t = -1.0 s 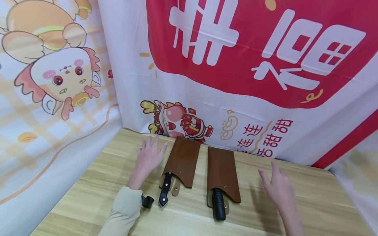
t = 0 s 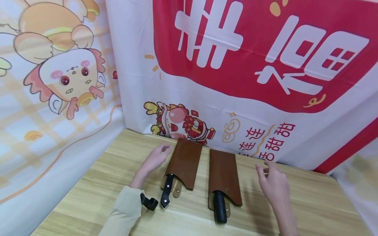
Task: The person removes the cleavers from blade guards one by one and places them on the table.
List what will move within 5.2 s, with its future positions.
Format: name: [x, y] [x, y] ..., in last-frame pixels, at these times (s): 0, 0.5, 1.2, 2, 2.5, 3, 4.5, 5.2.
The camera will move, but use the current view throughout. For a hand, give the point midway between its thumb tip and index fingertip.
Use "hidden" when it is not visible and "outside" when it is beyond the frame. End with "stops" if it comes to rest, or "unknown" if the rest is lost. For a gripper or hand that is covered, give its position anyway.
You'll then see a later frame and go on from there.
left hand: [168, 146] [171, 150] [170, 152] [170, 154] [170, 155] [169, 156] [170, 158] [172, 161]
right hand: [258, 162] [248, 160] [236, 158] [226, 160] [218, 159] [207, 162] [177, 189] [176, 192]

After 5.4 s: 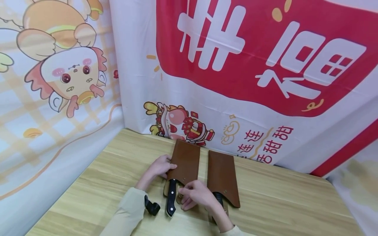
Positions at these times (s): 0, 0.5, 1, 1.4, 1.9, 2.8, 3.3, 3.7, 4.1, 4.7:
cleaver with riveted black handle: [172, 192] [177, 188] [182, 179] [194, 173] [200, 173] [230, 156] [232, 156] [233, 155] [238, 155] [242, 154]
brown leather blade guard: [184, 163] [184, 160] [184, 151] [183, 146] [179, 143] [188, 142] [191, 142] [192, 143] [190, 142] [185, 139]
left hand: [172, 163] [172, 159] [172, 151] [174, 146] [169, 140] [186, 148] [190, 150] [189, 148] [187, 148] [181, 143]
right hand: [176, 193] [176, 192] [180, 182] [193, 176] [200, 174] [238, 155] [241, 155] [245, 155] [251, 152] [260, 152]

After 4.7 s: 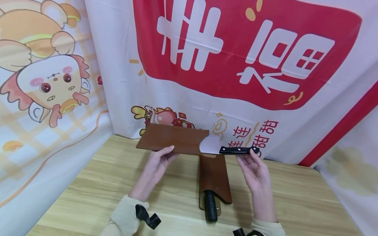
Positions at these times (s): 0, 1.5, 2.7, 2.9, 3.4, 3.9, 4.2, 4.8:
cleaver with riveted black handle: [227, 150] [213, 148] [219, 140] [219, 135] [224, 133] [215, 141] [220, 143] [221, 141]
brown leather blade guard: [172, 140] [154, 132] [144, 129] [148, 130] [157, 135] [162, 143] [159, 143] [159, 139]
left hand: [169, 144] [151, 137] [139, 134] [140, 134] [145, 134] [150, 137] [147, 135] [141, 133]
right hand: [246, 147] [241, 150] [253, 152] [252, 151] [240, 154] [214, 167] [209, 167] [207, 163]

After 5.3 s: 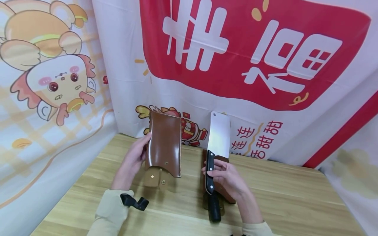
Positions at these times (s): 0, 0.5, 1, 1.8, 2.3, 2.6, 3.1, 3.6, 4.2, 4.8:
cleaver with riveted black handle: [217, 144] [204, 152] [196, 160] [187, 170] [186, 171] [186, 172] [184, 173] [185, 163] stops
brown leather blade guard: [164, 144] [163, 151] [163, 155] [162, 160] [162, 162] [161, 163] stops
left hand: [149, 137] [150, 140] [151, 145] [153, 148] [153, 151] [153, 153] [148, 156] [150, 155] [161, 153] [186, 159]
right hand: [203, 168] [191, 175] [184, 182] [177, 190] [177, 192] [177, 193] [176, 194] [181, 185] [200, 171] [214, 166]

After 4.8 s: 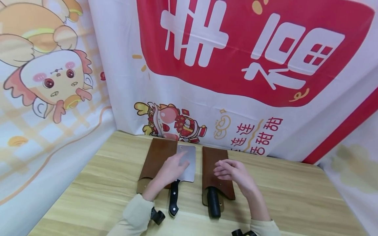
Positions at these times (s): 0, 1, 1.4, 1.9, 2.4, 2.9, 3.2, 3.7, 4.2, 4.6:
cleaver with round black handle: [213, 201] [213, 201] [213, 201] [213, 201] [213, 201] [213, 201] [213, 201] [226, 205] [224, 201] [220, 200]
brown leather blade guard: [213, 170] [213, 170] [213, 170] [213, 170] [213, 170] [213, 170] [213, 170] [213, 170] [222, 170] [220, 169]
left hand: [186, 156] [197, 164] [198, 166] [198, 168] [200, 171] [200, 173] [202, 173] [202, 165] [204, 168] [204, 168]
right hand: [214, 163] [218, 172] [219, 177] [217, 186] [214, 192] [211, 198] stops

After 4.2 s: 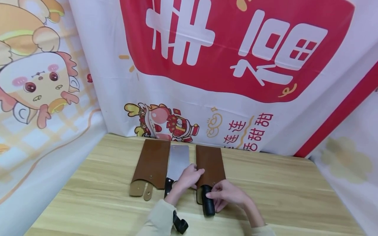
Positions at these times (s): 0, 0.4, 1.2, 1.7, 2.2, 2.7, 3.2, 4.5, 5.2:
cleaver with round black handle: [208, 199] [208, 199] [216, 196] [217, 192] [218, 190] [221, 185] [224, 179] [233, 160] [240, 163]
brown leather blade guard: [210, 168] [211, 167] [210, 164] [208, 162] [207, 160] [206, 156] [201, 153] [196, 150] [200, 151]
left hand: [198, 167] [198, 167] [197, 164] [195, 162] [196, 161] [193, 156] [191, 153] [195, 155] [200, 157]
right hand: [205, 197] [204, 198] [212, 196] [211, 194] [211, 191] [213, 186] [218, 177] [241, 157] [242, 159]

